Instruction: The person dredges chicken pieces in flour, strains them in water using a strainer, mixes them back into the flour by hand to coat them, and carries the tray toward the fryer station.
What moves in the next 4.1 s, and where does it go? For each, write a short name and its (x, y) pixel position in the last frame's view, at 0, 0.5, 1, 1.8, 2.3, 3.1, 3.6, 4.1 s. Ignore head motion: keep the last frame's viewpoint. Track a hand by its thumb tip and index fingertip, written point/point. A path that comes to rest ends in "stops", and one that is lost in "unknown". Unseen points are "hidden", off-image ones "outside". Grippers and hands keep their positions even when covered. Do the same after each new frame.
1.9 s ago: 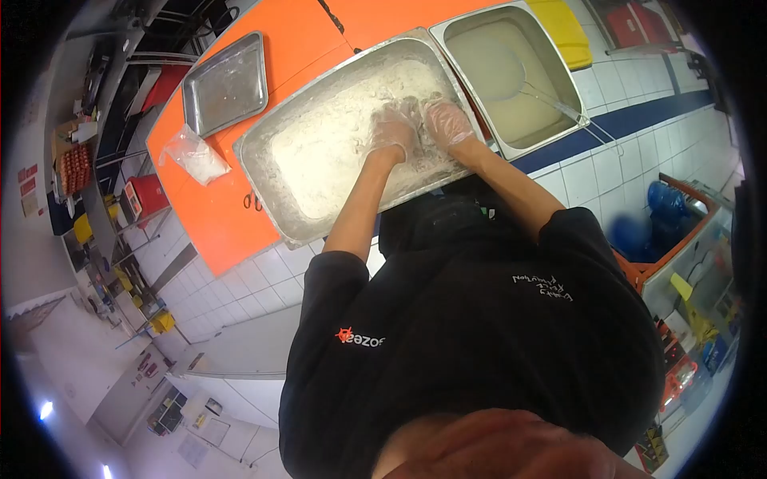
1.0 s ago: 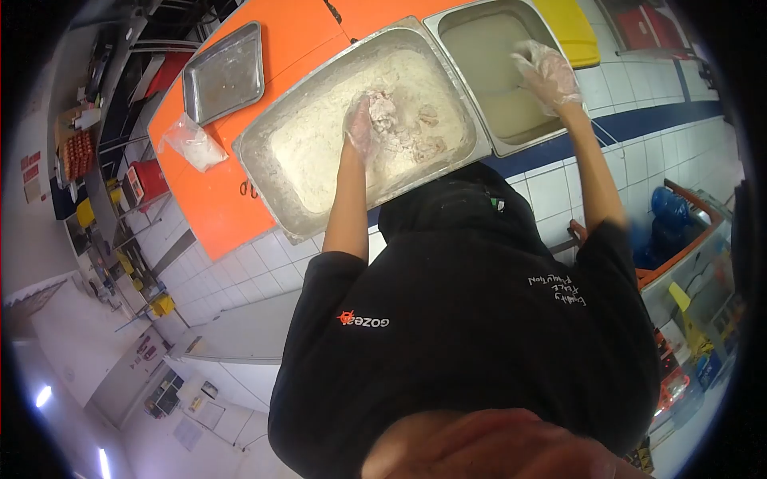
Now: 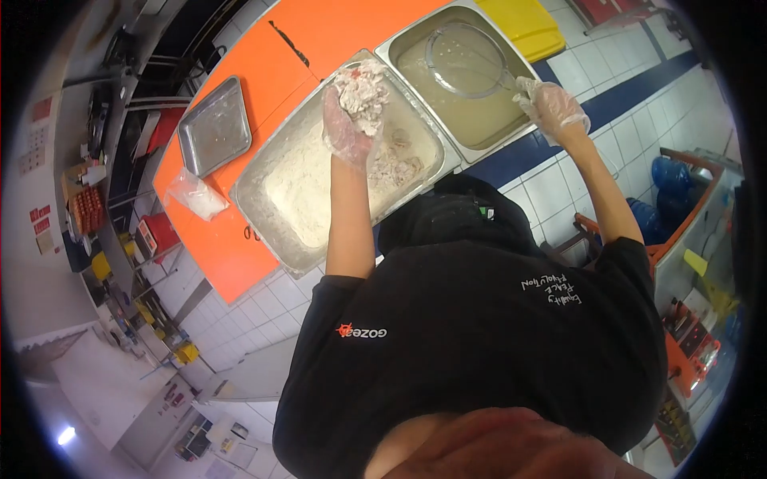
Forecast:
wire mesh strainer with long handle: (470, 62) (465, 81) (460, 73) (455, 69) (467, 68) (456, 74) (459, 68) (466, 71)
first handful of chicken pieces: (362, 93) (471, 67) (461, 72) (454, 68) (464, 65) (450, 73) (455, 63) (462, 65)
left hand: (328, 85)/(354, 70) (479, 61)/(465, 52) (398, 70)/(393, 55) (385, 157)/(356, 139) (358, 171)/(344, 156) (397, 167)/(360, 158) (357, 181)/(337, 168) (414, 165)/(411, 135)
right hand: (522, 98)/(526, 86) (508, 112)/(509, 102) (509, 99)/(513, 93) (503, 102)/(505, 95) (510, 114)/(511, 107) (497, 98)/(500, 94) (509, 102)/(507, 97) (515, 109)/(517, 98)

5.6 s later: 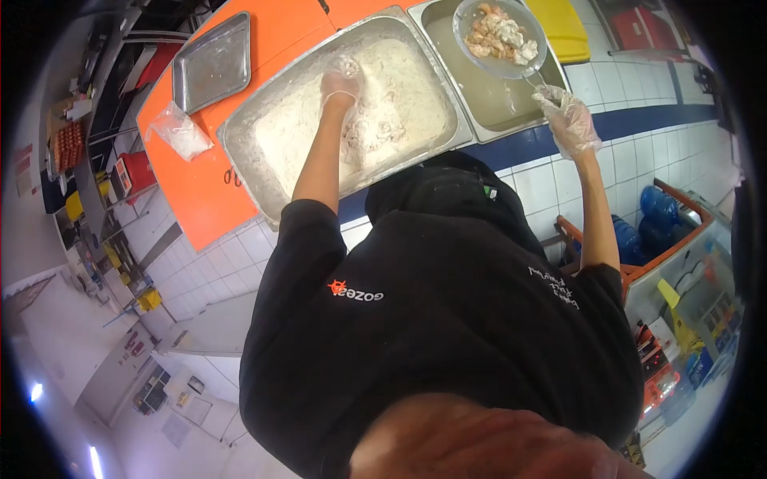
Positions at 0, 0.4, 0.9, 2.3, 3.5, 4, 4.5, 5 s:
wire mesh strainer with long handle: (503, 41) (455, 44) (367, 79) (387, 80) (385, 92) (394, 80) (389, 73) (390, 68)
first handful of chicken pieces: (500, 36) (452, 40) hidden hidden hidden hidden hidden hidden
left hand: (359, 81)/(346, 75) (368, 97)/(360, 82) (315, 111)/(317, 110) (335, 128)/(322, 120) (357, 117)/(351, 87) (362, 156)/(352, 139) (368, 133)/(365, 124) (387, 122)/(382, 111)
right hand: (541, 100)/(543, 93) (508, 104)/(511, 90) (426, 112)/(417, 126) (452, 112)/(450, 96) (451, 117)/(452, 100) (458, 112)/(472, 103) (456, 107)/(467, 97) (459, 103)/(468, 94)

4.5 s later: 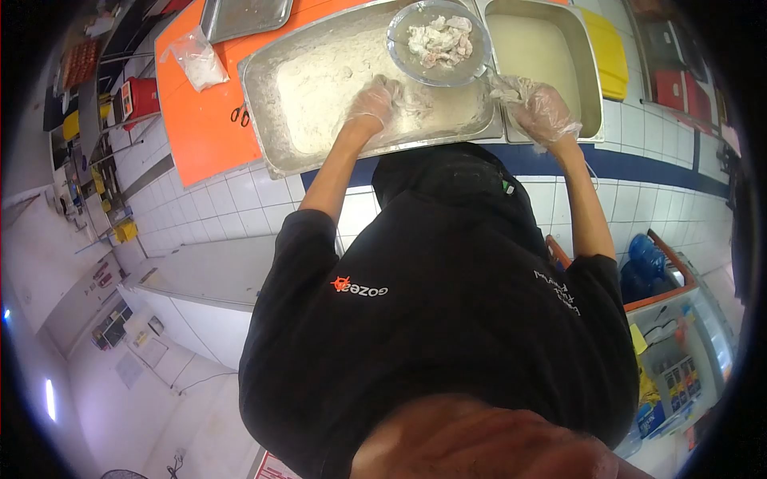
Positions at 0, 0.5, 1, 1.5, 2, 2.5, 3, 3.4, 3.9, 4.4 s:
wire mesh strainer with long handle: (445, 48) (448, 43) (437, 57) (425, 68) (462, 45) (543, 64) (534, 56) (542, 54) (553, 62) (529, 53)
second handful of chicken pieces: (440, 41) (443, 37) (432, 52) (418, 59) (458, 33) (540, 57) (529, 48) (539, 47) (550, 53) (525, 44)
left hand: (398, 102)/(397, 93) (420, 96)/(416, 85) (354, 75)/(347, 70) (394, 64)/(387, 39) (387, 73)/(383, 56) (406, 105)/(398, 100) (362, 95)/(359, 94) (335, 81)/(349, 79) (346, 80)/(358, 84) (336, 88)/(346, 95)
right hand: (503, 101)/(514, 94) (507, 98)/(516, 93) (493, 101)/(510, 102) (491, 109)/(499, 102) (520, 108)/(523, 90) (578, 117)/(583, 106) (562, 102)/(568, 95) (574, 111)/(581, 102) (576, 125)/(581, 115) (559, 121)/(565, 108)

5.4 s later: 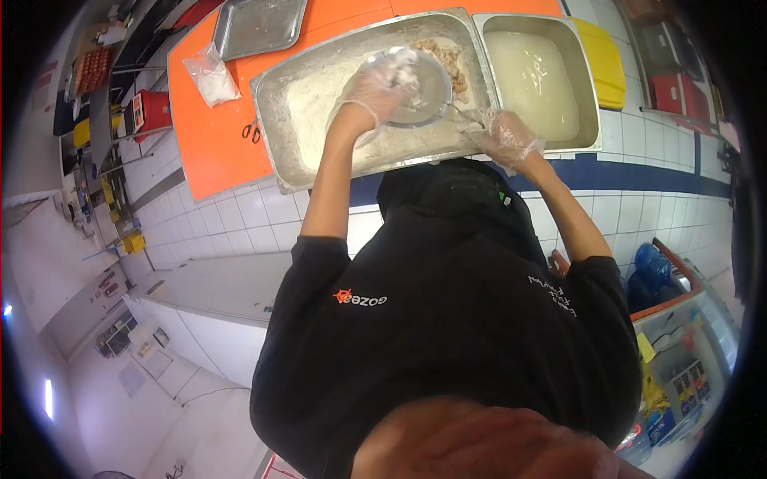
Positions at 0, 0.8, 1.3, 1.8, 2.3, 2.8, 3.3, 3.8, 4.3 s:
wire mesh strainer with long handle: (418, 92) (443, 77) (439, 82) (437, 85) (437, 75) (434, 68) (432, 64) (431, 68) (434, 71)
small chicken bits: (404, 72) (443, 76) (439, 82) (438, 86) (441, 74) (439, 67) (435, 59) (432, 64) (436, 67)
left hand: (422, 83)/(412, 64) (379, 97)/(373, 87) (358, 90)/(348, 83) (356, 78)/(354, 73) (378, 83)/(366, 72) (408, 136)/(390, 118) (352, 116)/(353, 113) (346, 108)/(348, 112) (358, 97)/(361, 92)
right hand: (468, 136)/(480, 130) (492, 126)/(495, 116) (492, 125)/(491, 116) (489, 125)/(493, 119) (489, 118)/(494, 109) (496, 114)/(493, 101) (492, 110)/(492, 97) (492, 114)/(499, 108) (492, 113)/(491, 98)

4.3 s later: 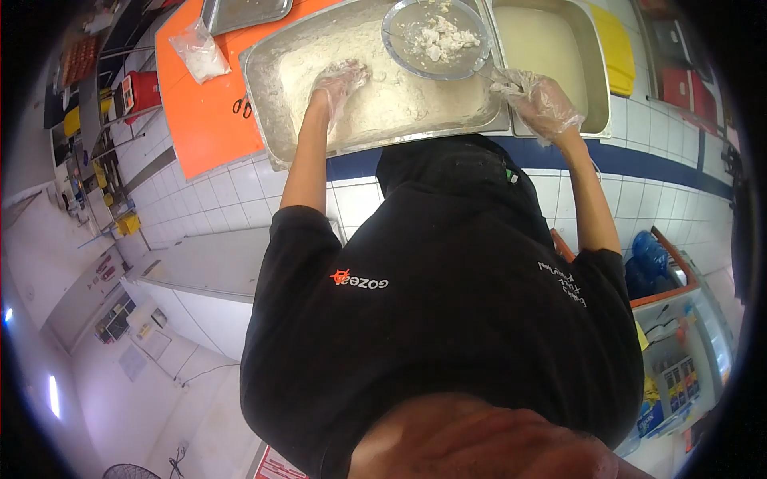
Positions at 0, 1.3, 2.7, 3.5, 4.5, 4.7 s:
wire mesh strainer with long handle: (441, 43) (438, 47) (433, 48) (433, 48) (448, 57) (449, 57)
small chicken bits: (443, 40) (441, 44) (433, 44) (433, 44) (448, 55) (449, 54)
left hand: (356, 69)/(359, 63) (392, 84)/(393, 71) (375, 87)/(370, 84) (364, 80)/(360, 75) (362, 44)/(360, 34) (360, 47)/(356, 41)
right hand: (503, 92)/(501, 76) (500, 96)/(518, 97) (498, 97)/(521, 101) (497, 98)/(518, 99) (507, 105)/(507, 87) (508, 107)/(510, 91)

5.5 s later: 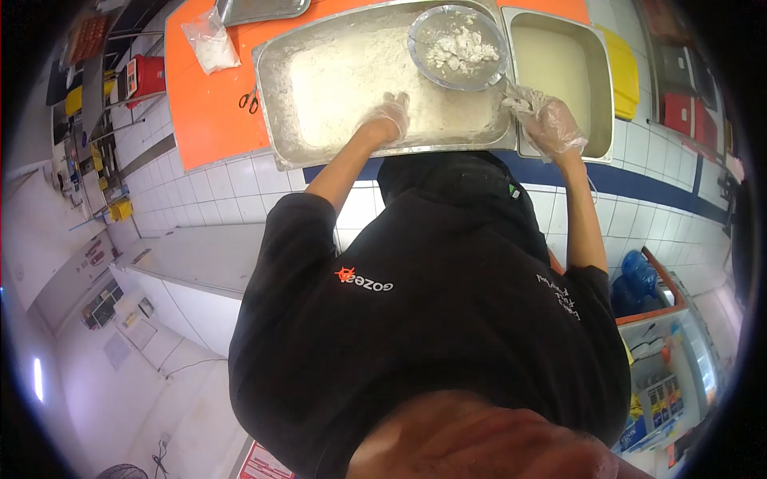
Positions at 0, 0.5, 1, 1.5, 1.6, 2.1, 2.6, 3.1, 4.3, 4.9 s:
wire mesh strainer with long handle: (461, 53) (474, 39) (559, 49) (546, 70) (544, 69) (551, 66) (511, 49) (447, 44) (556, 79) (556, 79)
small chicken bits: (463, 50) (476, 36) (559, 46) (549, 71) (547, 71) (553, 69) (516, 49) hidden hidden hidden
left hand: (407, 116)/(397, 94) (363, 91)/(363, 90) (370, 88)/(367, 85) (383, 91)/(381, 81) (382, 89)/(382, 79) (380, 83)/(384, 82) (377, 82)/(381, 84) (378, 101)/(370, 97) (378, 99)/(388, 79) (365, 130)/(359, 117)
right hand: (512, 108)/(512, 92) (529, 101)/(531, 81) (590, 120)/(595, 107) (572, 122)/(582, 116) (570, 121)/(580, 117) (578, 126)/(582, 117) (559, 119)/(565, 102) (499, 100)/(476, 114) (423, 97)/(428, 98) (392, 128)/(403, 109)

